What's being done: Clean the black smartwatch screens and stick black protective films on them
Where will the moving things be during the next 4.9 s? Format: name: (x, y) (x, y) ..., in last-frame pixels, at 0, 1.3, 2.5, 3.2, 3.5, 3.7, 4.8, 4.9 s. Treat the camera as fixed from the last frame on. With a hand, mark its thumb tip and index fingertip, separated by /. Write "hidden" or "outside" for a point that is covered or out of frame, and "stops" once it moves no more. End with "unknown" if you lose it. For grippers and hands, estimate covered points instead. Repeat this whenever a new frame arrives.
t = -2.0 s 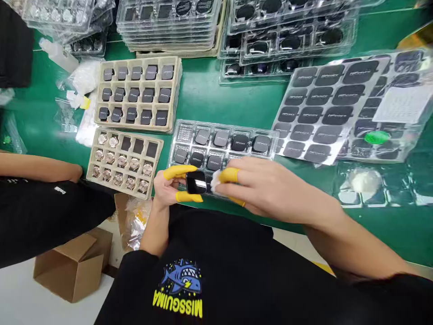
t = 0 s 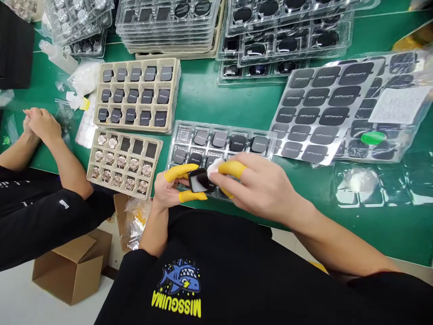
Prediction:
black square smartwatch: (199, 181) (196, 181) (199, 186) (199, 187) (200, 187) (199, 188) (184, 181) (184, 181)
white cleaning cloth: (214, 169) (217, 158) (212, 170) (224, 173) (223, 176) (223, 178) (289, 183) (289, 183)
left hand: (206, 209)/(196, 168) (203, 203)/(195, 168) (204, 213)/(198, 171) (204, 214)/(196, 171) (207, 216)/(196, 172) (208, 213)/(196, 170) (190, 193)/(178, 169) (190, 193)/(178, 169)
right hand: (218, 177)/(211, 179) (217, 161)/(210, 162) (211, 180)/(204, 182) (224, 176)/(219, 180) (221, 181)/(218, 184) (223, 185)/(219, 187) (348, 155)/(367, 144) (349, 153)/(369, 144)

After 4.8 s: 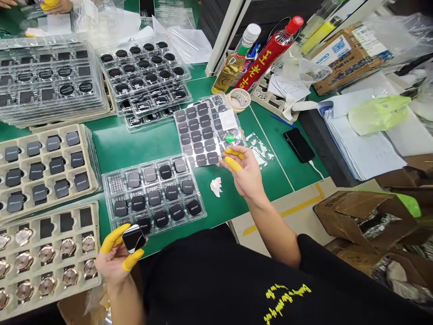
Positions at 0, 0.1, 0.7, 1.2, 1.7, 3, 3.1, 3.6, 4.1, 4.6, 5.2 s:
black square smartwatch: (134, 238) (134, 238) (135, 237) (135, 238) (136, 240) (139, 237) (137, 238) (142, 233) (148, 233) (145, 232) (150, 228)
clear sheet of black films: (198, 135) (198, 135) (198, 135) (198, 135) (198, 135) (200, 138) (199, 138) (216, 133) stops
left hand: (143, 248)/(124, 228) (143, 248)/(124, 227) (142, 248)/(124, 227) (143, 247)/(125, 227) (143, 249)/(125, 229) (143, 248)/(128, 229) (142, 249)/(125, 230) (148, 245)/(134, 224) (152, 244)/(138, 224) (149, 243)/(137, 223) (153, 239)/(140, 219)
right hand: (226, 159)/(229, 150) (226, 158)/(230, 149) (217, 160)/(224, 147) (214, 161)/(206, 157) (209, 163)/(202, 154) (208, 168)/(197, 149) (211, 159)/(201, 144) (235, 157)/(228, 140) (211, 150)/(217, 127) (216, 147)/(216, 135) (222, 150)/(223, 140)

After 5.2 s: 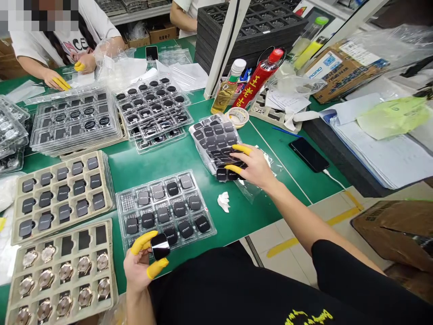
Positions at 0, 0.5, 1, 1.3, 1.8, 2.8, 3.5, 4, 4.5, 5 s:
black square smartwatch: (160, 246) (196, 203) (205, 213) (212, 222) (190, 264) (197, 267) (197, 270) (196, 270) (198, 272) (200, 260)
clear sheet of black films: (220, 152) (223, 171) (229, 180) (236, 183) (219, 257) (195, 241) (199, 245) (197, 245) (197, 245) (201, 245)
stack of film sheets with plastic bag: (216, 143) (222, 150) stops
left hand: (162, 258)/(150, 236) (197, 211)/(196, 197) unknown
right hand: (227, 165)/(227, 155) (226, 184)/(224, 176) (240, 189)/(244, 165) (249, 186)/(246, 186) (211, 242)/(217, 243) (183, 239)/(188, 233) (181, 240)/(185, 239) (181, 236)/(182, 230) (179, 234)/(184, 232) (183, 231)/(184, 231)

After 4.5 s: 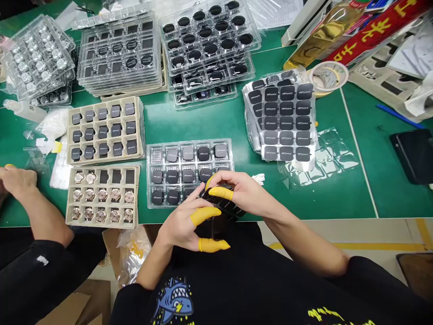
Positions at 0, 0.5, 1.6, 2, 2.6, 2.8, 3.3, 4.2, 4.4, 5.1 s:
black square smartwatch: (216, 227) (219, 220) (221, 221) (219, 222) (197, 227) (192, 201) (194, 195) stops
clear sheet of black films: (225, 205) (227, 207) (229, 203) (226, 202) (210, 212) (217, 188) (209, 172) (206, 170) stops
black protective film: hidden hidden hidden hidden (215, 201) (244, 188) (194, 193) stops
left hand: (231, 251)/(222, 214) (234, 235)/(226, 207) (235, 239)/(227, 211) (231, 242)/(226, 211) (195, 264)/(203, 210) (197, 228)/(191, 188) (200, 217)/(190, 181) (199, 217)/(189, 181) (200, 217)/(189, 181) (202, 219)/(189, 182)
right hand: (205, 191)/(210, 192) (208, 190)/(208, 191) (213, 179)/(213, 187) (214, 178)/(211, 188) (223, 201)/(220, 201) (248, 190)/(244, 188) (201, 189)/(205, 188) (195, 189)/(202, 189) stops

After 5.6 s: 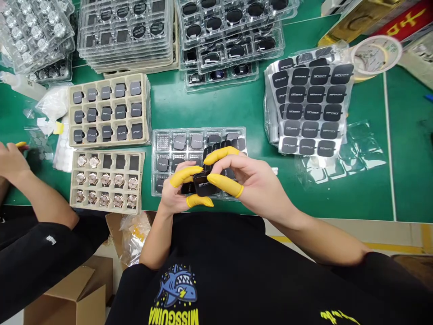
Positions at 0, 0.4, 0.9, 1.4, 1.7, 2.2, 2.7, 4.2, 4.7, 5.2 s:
black square smartwatch: (204, 184) (201, 183) (204, 187) (193, 178) (167, 140) (160, 144) (160, 144) hidden hidden hidden
clear sheet of black films: (218, 155) (219, 155) (226, 157) (216, 172) (209, 180) (203, 184) hidden hidden hidden (304, 154)
black protective film: (204, 183) (201, 183) (204, 187) (193, 175) (167, 139) (160, 144) (160, 144) hidden hidden hidden
clear tray of film-covered watches: (198, 163) (198, 163) (198, 163) (198, 163) (198, 163) (198, 163) (196, 166) (99, 112) (103, 114) (107, 109)
left hand: (209, 211)/(198, 171) (209, 210)/(197, 170) (206, 208)/(202, 174) (197, 196)/(190, 166) (195, 214)/(192, 192) (181, 224)/(176, 198) (153, 180)/(147, 171) (56, 116)/(63, 119) (65, 122)/(58, 119) (159, 156)/(157, 144)
right hand: (205, 178)/(209, 177) (206, 186)/(209, 165) (189, 182)/(205, 188) (182, 181)/(196, 177) (167, 138)/(169, 141) (187, 164)/(186, 155) unknown

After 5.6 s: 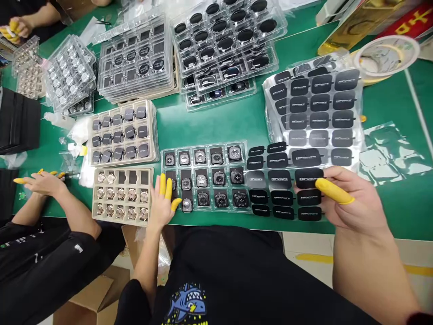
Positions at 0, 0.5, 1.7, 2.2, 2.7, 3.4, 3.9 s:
clear sheet of black films: (284, 182) (279, 184) (292, 179) (267, 171) (252, 166) (247, 167) (247, 167)
black square smartwatch: (170, 199) (170, 199) (170, 199) (170, 199) (167, 192) (172, 191) (210, 197)
left hand: (180, 198)/(171, 179) (194, 203)/(192, 182) (177, 188)/(172, 170) (162, 193)/(159, 184) (166, 195)/(163, 196) (171, 190)/(171, 189) (214, 207)/(209, 185)
right hand: (310, 179)/(318, 179) (311, 185)/(313, 180) (325, 178)/(320, 176) unknown

